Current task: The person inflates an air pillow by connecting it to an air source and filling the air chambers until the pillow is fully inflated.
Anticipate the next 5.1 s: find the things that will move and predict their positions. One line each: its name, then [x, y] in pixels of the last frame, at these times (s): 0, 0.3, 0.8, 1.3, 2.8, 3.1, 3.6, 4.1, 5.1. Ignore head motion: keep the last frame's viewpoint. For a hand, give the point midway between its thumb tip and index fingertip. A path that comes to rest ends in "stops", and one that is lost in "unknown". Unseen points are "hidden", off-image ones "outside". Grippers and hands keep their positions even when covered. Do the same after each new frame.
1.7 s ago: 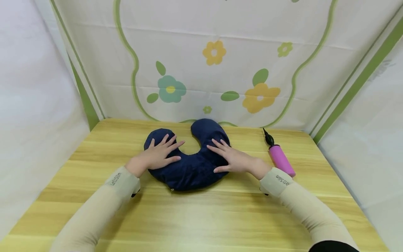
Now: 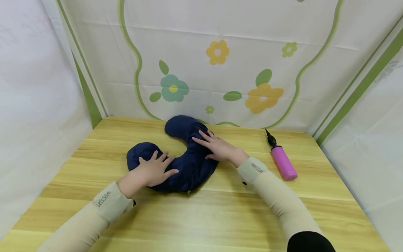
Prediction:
navy U-shaped inflatable neck pillow: [188, 166] [190, 165] [190, 164] [190, 159] [187, 152] stops
left hand: [176, 164] [188, 169] unknown
right hand: [199, 150] [198, 155] [197, 160] [193, 155] [194, 150] [192, 148] [194, 149] [199, 153] [204, 174]

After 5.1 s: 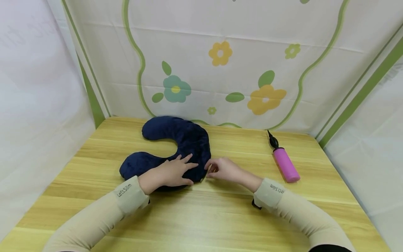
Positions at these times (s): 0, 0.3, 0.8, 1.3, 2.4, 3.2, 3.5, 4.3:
left hand: [196, 175] [193, 176] [192, 172] [191, 172] [188, 171] [198, 173] [197, 175] [192, 178]
right hand: [206, 175] [207, 176] [202, 179] [199, 179] [199, 174] [200, 176] [201, 175] [211, 165]

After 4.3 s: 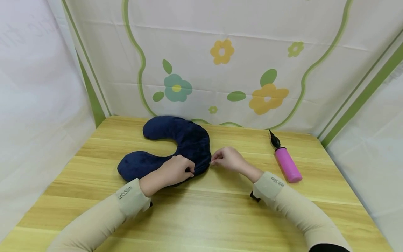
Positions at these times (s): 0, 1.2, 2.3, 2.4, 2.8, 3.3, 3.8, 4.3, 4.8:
left hand: [193, 178] [206, 164] [200, 159] [200, 158] [199, 158] [197, 158] [197, 164] [202, 167] [202, 169]
right hand: [212, 164] [213, 159] [214, 152] [214, 152] [214, 151] [214, 147] [216, 146] [216, 146] [216, 142]

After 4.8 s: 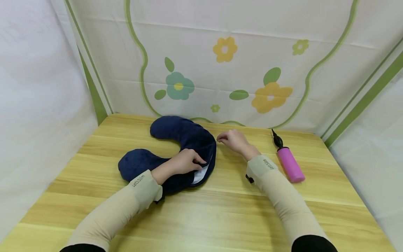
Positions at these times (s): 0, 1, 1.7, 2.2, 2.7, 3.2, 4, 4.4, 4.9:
left hand: [204, 168] [200, 170] [202, 170] [202, 170] [201, 168] [201, 159] [199, 155] [195, 151] [189, 152]
right hand: [218, 141] [215, 133] [214, 133] [213, 133] [213, 132] [214, 134] [214, 136] [214, 139] [203, 150]

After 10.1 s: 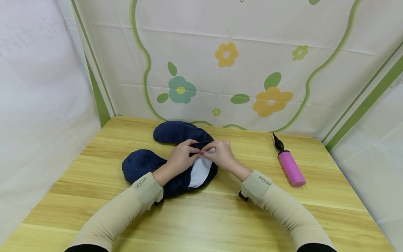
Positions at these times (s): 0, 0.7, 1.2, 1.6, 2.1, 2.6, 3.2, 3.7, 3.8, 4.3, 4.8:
right hand: [201, 153] [202, 152] [203, 151] [204, 150] [205, 150] [209, 148] [233, 142] [264, 135] [270, 133] [285, 142] [287, 154]

